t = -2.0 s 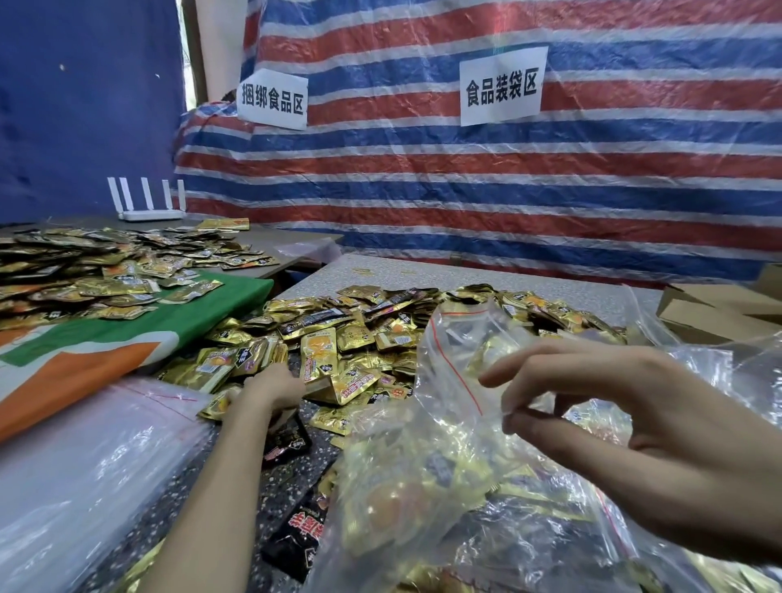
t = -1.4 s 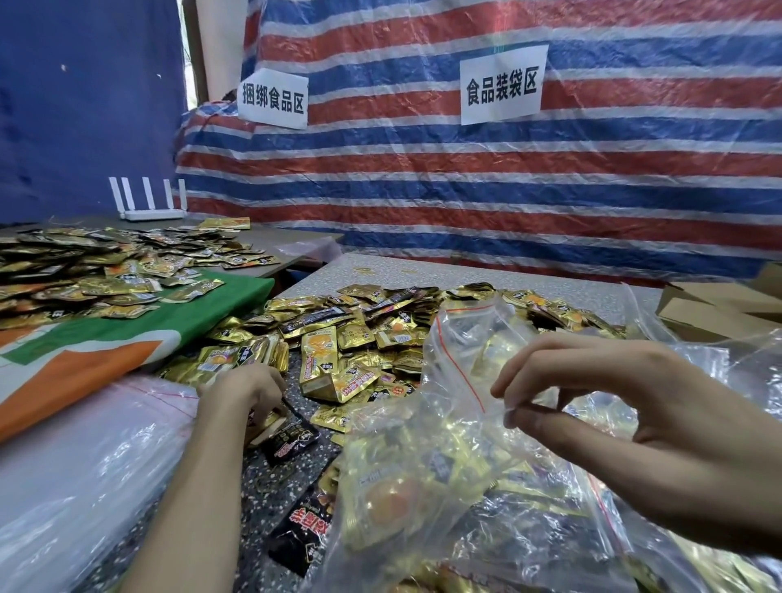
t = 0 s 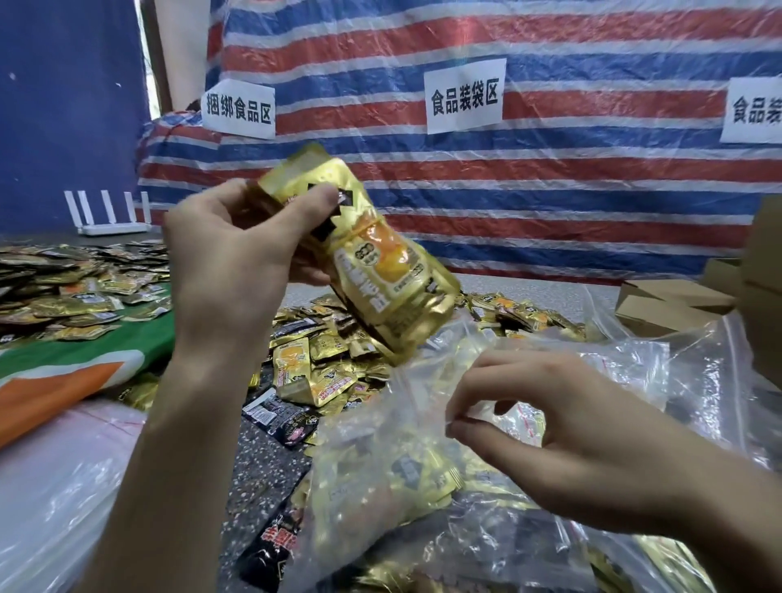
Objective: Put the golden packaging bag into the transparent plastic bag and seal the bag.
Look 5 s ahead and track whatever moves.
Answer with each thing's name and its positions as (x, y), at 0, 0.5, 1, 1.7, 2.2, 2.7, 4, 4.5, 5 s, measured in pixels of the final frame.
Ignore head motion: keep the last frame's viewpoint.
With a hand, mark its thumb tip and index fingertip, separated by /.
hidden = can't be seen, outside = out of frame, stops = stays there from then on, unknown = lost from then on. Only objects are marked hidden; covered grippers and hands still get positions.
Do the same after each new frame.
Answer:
clear zip bag with red seal: (385, 465) (403, 469) (374, 461) (410, 472) (410, 474) (410, 477) (432, 505) (421, 516) (463, 483)
bunch of golden snack packets: (367, 257) (432, 334) (350, 492) (423, 506) (425, 504) (427, 502) (433, 524) (426, 536) (469, 567)
bunch of golden snack packets: (292, 366) (292, 366) (292, 366) (292, 366) (292, 364) (323, 369) (330, 324) (385, 318) (455, 435)
left hand: (332, 186)/(319, 199) (472, 274)/(423, 290) (369, 350)/(357, 352) (312, 378)/(313, 379) (308, 382)/(285, 376) (295, 358)/(317, 357) (353, 234)/(331, 221) (415, 249)/(357, 234) (471, 310)/(446, 357)
right hand: (449, 426)/(453, 441) (442, 374)/(444, 375) unknown

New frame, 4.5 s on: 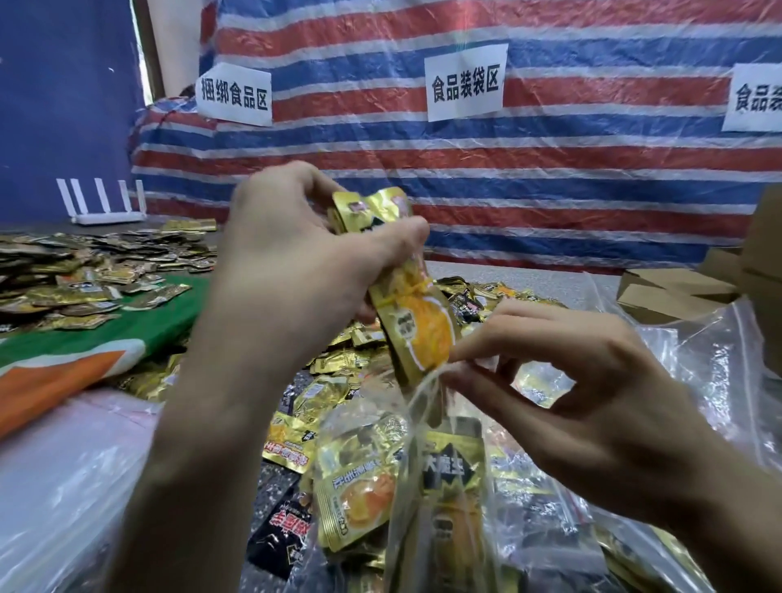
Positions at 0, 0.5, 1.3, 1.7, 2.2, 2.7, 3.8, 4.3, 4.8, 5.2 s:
clear zip bag with red seal: (440, 495) (477, 464) (411, 498) (389, 496) (398, 496) (399, 496) (447, 494) (439, 500) (427, 501) (406, 477)
bunch of golden snack packets: (450, 514) (485, 544) (403, 553) (400, 558) (421, 563) (423, 563) (499, 551) (482, 550) (466, 550) (454, 549)
bunch of golden snack packets: (403, 300) (471, 414) (433, 517) (439, 522) (472, 533) (479, 538) (527, 534) (511, 536) (503, 532) (498, 529)
left hand: (430, 230)/(370, 216) (486, 293)/(460, 341) (434, 427)/(439, 414) (352, 402)/(334, 388) (281, 401)/(294, 371) (315, 388)/(298, 399) (494, 416)/(467, 404) (470, 408)/(455, 410) (452, 418)/(426, 406) (414, 362)/(397, 389)
right hand: (447, 374)/(455, 390) (488, 322)/(492, 330) (484, 539)/(464, 487) (488, 485)/(498, 476) (542, 439)/(516, 439) (545, 444)/(513, 431) unknown

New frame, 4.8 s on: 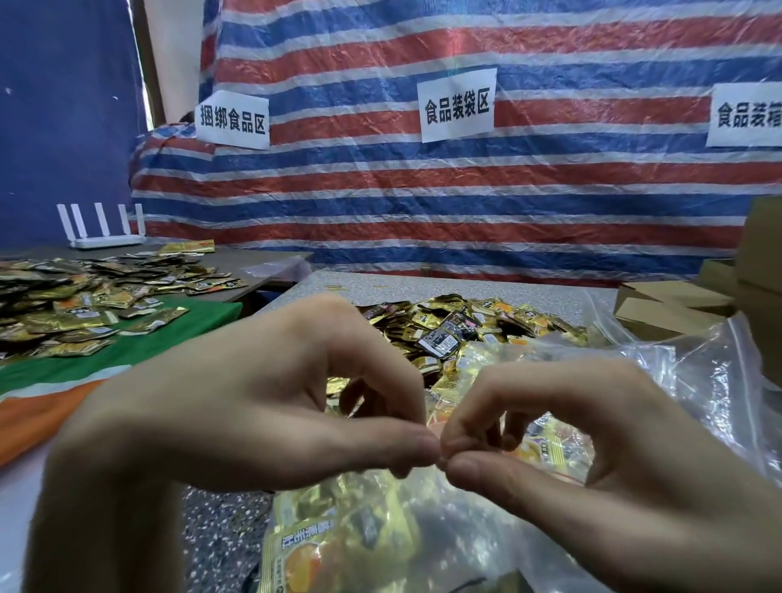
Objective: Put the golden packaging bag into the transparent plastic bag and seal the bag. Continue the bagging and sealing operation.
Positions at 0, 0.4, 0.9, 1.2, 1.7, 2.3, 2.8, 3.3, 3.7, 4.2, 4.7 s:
clear zip bag with red seal: (428, 538) (406, 511) (397, 506) (396, 503) (395, 495) (405, 294) (450, 474) (395, 442) (395, 442) (395, 442) hidden
bunch of golden snack packets: (469, 587) (457, 586) (415, 591) outside (380, 585) (388, 337) (377, 390) (366, 440) (366, 440) (366, 440) hidden
bunch of golden snack packets: (505, 569) (500, 565) (466, 552) (452, 544) (454, 531) (396, 326) (388, 378) (381, 429) (381, 429) (381, 429) hidden
clear zip bag with red seal: (18, 514) (18, 514) (18, 514) (18, 514) (18, 514) (18, 514) (18, 514) (18, 514) outside outside hidden
left hand: (450, 452)/(424, 440) (411, 393)/(395, 421) (354, 364)/(339, 392) (332, 358)/(319, 380) (322, 346)/(314, 369) (397, 229)/(395, 250) (529, 408)/(512, 428) (362, 401)/(366, 411) (66, 521)/(56, 531) (49, 436)/(34, 485) (382, 444)/(391, 438)
right hand: (433, 511)/(437, 502) (468, 438)/(461, 433) (490, 427)/(503, 441) (528, 426)/(519, 434) (531, 414)/(534, 421) (565, 321)/(566, 368) (515, 373)/(512, 390) (472, 434)/(457, 435) (458, 446)/(435, 436) (471, 436)/(435, 428) (445, 355)/(460, 455)

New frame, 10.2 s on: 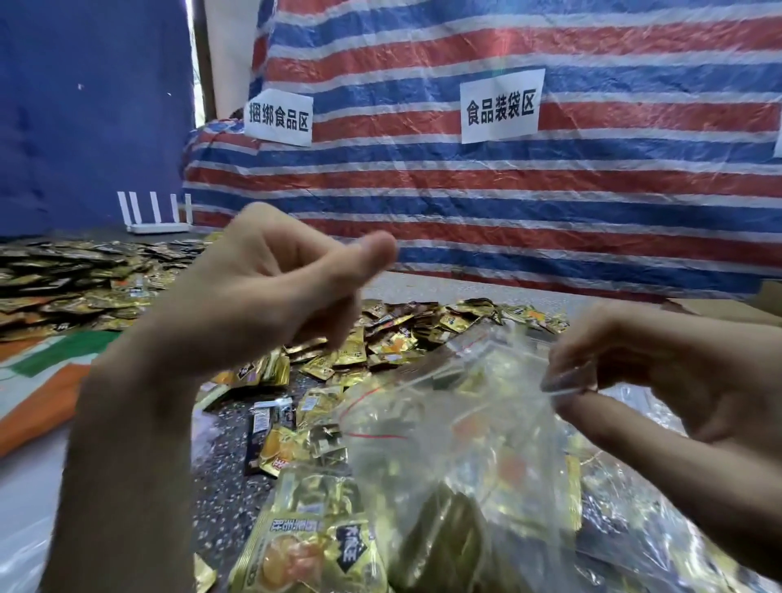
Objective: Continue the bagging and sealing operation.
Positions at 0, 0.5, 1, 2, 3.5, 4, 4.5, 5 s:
clear zip bag with red seal: hidden hidden (465, 461) (471, 500) (484, 516) (470, 522) (464, 527) (458, 511)
bunch of golden snack packets: hidden hidden (451, 514) (471, 546) (449, 579) outside outside (407, 578)
bunch of golden snack packets: hidden hidden hidden (446, 336) (470, 514) (461, 541) (467, 541) (460, 525)
left hand: (394, 248)/(352, 342) (400, 369)/(396, 355) (385, 354)/(381, 351) (429, 236)/(422, 242) (422, 426)/(414, 423) (387, 420)/(397, 375) (380, 415)/(397, 383) (380, 390)/(377, 388)

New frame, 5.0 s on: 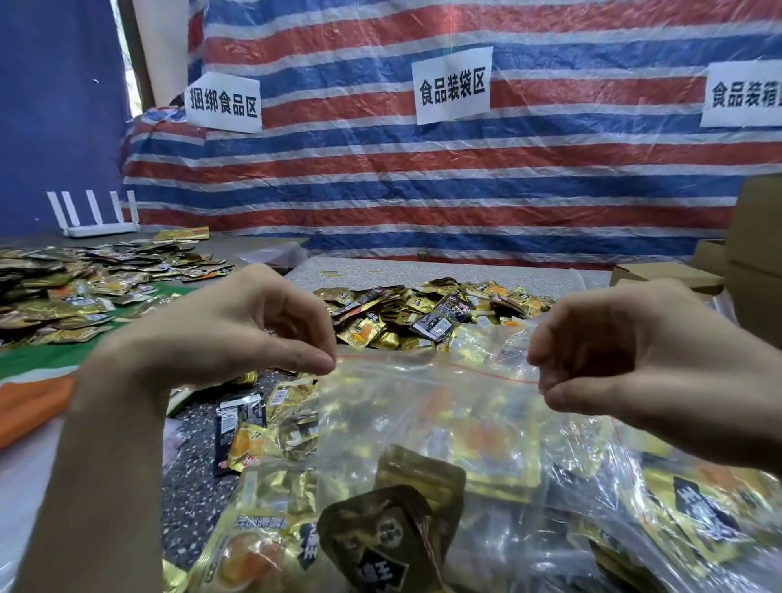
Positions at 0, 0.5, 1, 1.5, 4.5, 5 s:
clear zip bag with red seal: (422, 477) (451, 479) (453, 482) (466, 479) (391, 266) (493, 390)
bunch of golden snack packets: (376, 544) (408, 551) (408, 542) (413, 537) (375, 298) hidden
bunch of golden snack packets: (424, 489) (473, 510) (502, 522) (509, 524) (399, 282) hidden
left hand: (341, 373)/(338, 371) (436, 386)/(432, 395) (441, 399)/(424, 417) (441, 392)/(417, 412) (399, 163)/(395, 189) (466, 378)/(459, 403)
right hand: (545, 407)/(528, 374) (446, 407)/(430, 366) (440, 414)/(433, 421) (446, 403)/(460, 417) (523, 315)/(543, 359) (511, 202)/(518, 263)

